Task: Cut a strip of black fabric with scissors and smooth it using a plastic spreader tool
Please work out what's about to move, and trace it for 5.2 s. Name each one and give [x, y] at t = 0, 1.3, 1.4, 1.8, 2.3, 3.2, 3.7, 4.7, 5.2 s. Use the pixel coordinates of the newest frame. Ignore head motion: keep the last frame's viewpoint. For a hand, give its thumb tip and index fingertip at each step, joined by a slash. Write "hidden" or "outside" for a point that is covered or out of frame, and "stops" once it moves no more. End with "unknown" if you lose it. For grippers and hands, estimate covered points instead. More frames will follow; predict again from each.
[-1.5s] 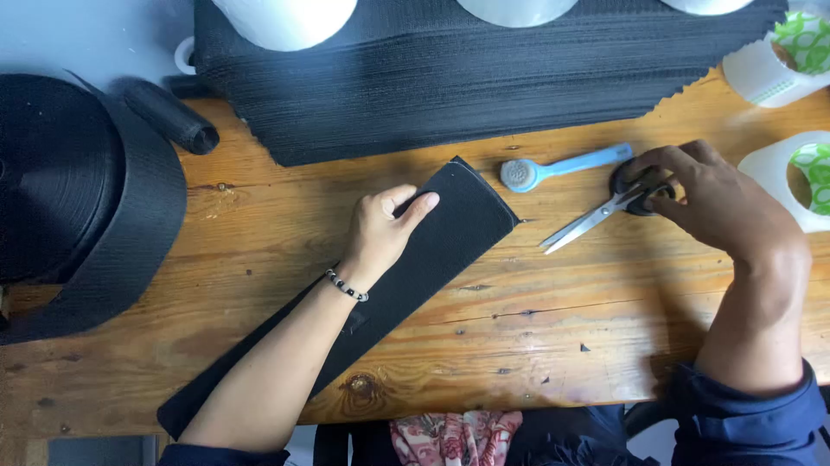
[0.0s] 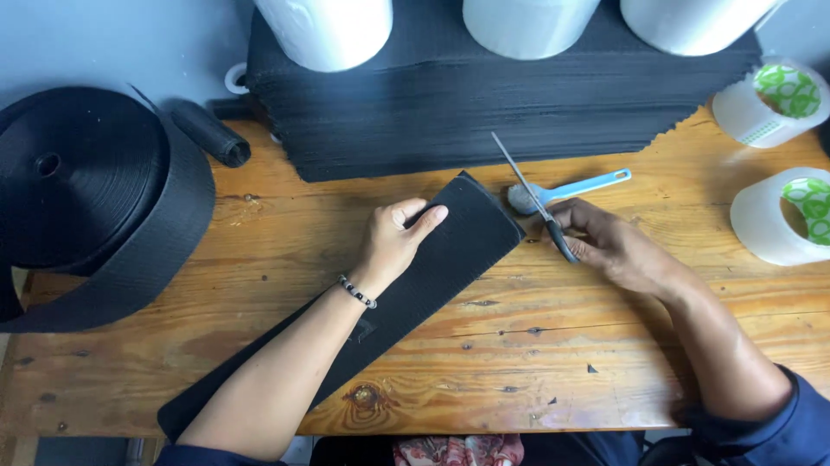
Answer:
black-handled scissors: [542, 211] [555, 256] [553, 256] [555, 263] [555, 265] [566, 275] [554, 273] [547, 265] [547, 263]
black fabric strip: [355, 311] [365, 300] [363, 302] [361, 304] [365, 300] stops
right hand: [560, 239]/[551, 243] [572, 282]/[558, 292] [570, 286]/[562, 296] [567, 293]/[559, 300] [562, 295]/[568, 299] [580, 319]/[597, 306] [566, 314]/[579, 303] [557, 302]/[578, 298] [553, 308]/[578, 292]

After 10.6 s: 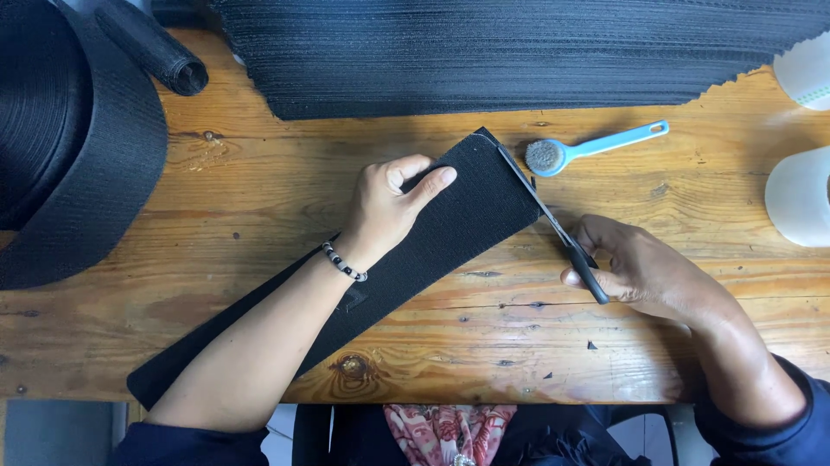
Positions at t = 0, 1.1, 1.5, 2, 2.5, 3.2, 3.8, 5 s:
black-handled scissors: [558, 227] [554, 221] [553, 221] [551, 211] [549, 214] [545, 208] stops
right hand: [564, 280]/[585, 266] [559, 273]/[577, 261] [559, 273]/[581, 262] [556, 265]/[575, 250] [556, 267]/[580, 256] [551, 258]/[571, 246] [550, 258]/[571, 252] [547, 254]/[564, 245]

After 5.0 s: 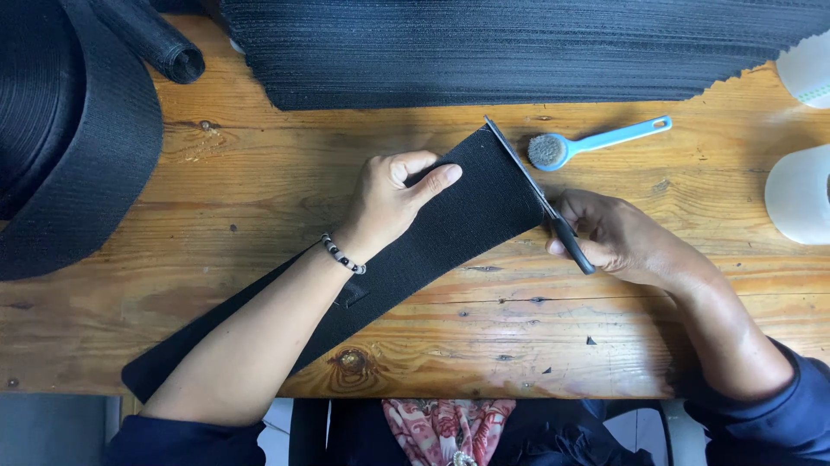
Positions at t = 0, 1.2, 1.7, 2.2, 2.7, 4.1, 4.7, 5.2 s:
black-handled scissors: [543, 199] [539, 192] [534, 190] [534, 186] [529, 181] [525, 177] stops
left hand: [456, 167]/[409, 192] [458, 168]/[409, 189] [458, 170]/[409, 191] [459, 172]/[417, 195] [458, 171]/[414, 192] [455, 167]/[441, 193] stops
right hand: [549, 249]/[566, 240] [545, 241]/[564, 237] [543, 241]/[563, 234] [542, 236]/[561, 233] [538, 233]/[559, 226] [532, 233]/[553, 227] stops

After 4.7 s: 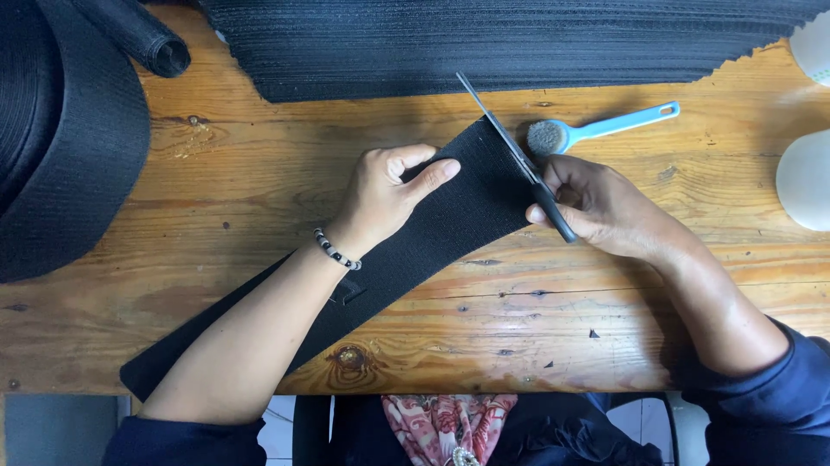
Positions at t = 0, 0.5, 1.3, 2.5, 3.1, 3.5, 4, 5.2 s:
black-handled scissors: [520, 162] [520, 166] [559, 140] [557, 147] [568, 221] stops
left hand: [452, 161]/[435, 188] [454, 161]/[438, 189] [454, 155]/[424, 192] [457, 162]/[430, 193] [451, 157]/[408, 183] stops
right hand: [529, 220]/[549, 214] [527, 223]/[549, 220] [551, 189]/[561, 200] [550, 204]/[566, 202] [574, 273]/[601, 258] [571, 279]/[597, 262] [577, 277]/[588, 275] [577, 275]/[595, 262]

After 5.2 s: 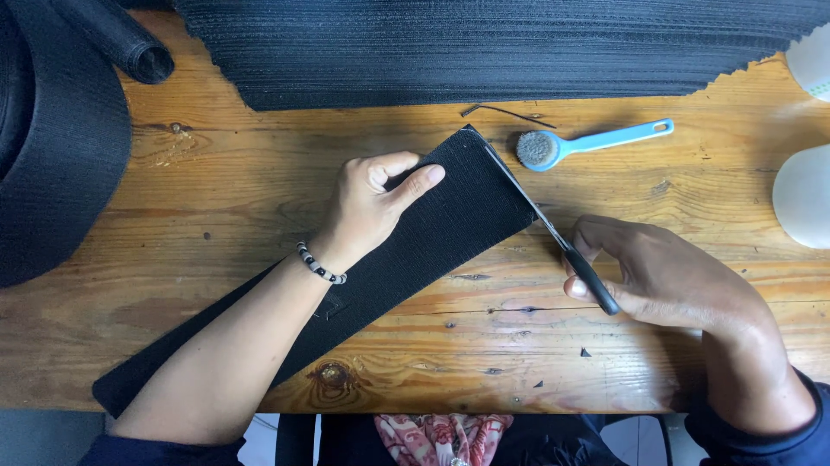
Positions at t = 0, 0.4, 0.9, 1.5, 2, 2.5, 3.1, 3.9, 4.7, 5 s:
black-handled scissors: [558, 234] [555, 235] [555, 236] [552, 233] [550, 233] [531, 247] [571, 163] [532, 151] [529, 169] [521, 165]
left hand: [438, 169]/[386, 192] [439, 169]/[388, 194] [438, 169]/[390, 197] [438, 169]/[391, 196] [437, 168]/[391, 195] [439, 170]/[394, 197] [439, 170]/[387, 192] [440, 172]/[399, 198] [438, 173]/[414, 200] [439, 173]/[409, 200]
right hand: [566, 290]/[585, 277] [563, 292]/[594, 279] [563, 293]/[593, 275] [559, 287]/[594, 274] [552, 288]/[583, 273] [531, 287]/[566, 281] [572, 222]/[577, 226] [552, 222]/[565, 187] [555, 235]/[561, 194] [549, 231]/[554, 191]

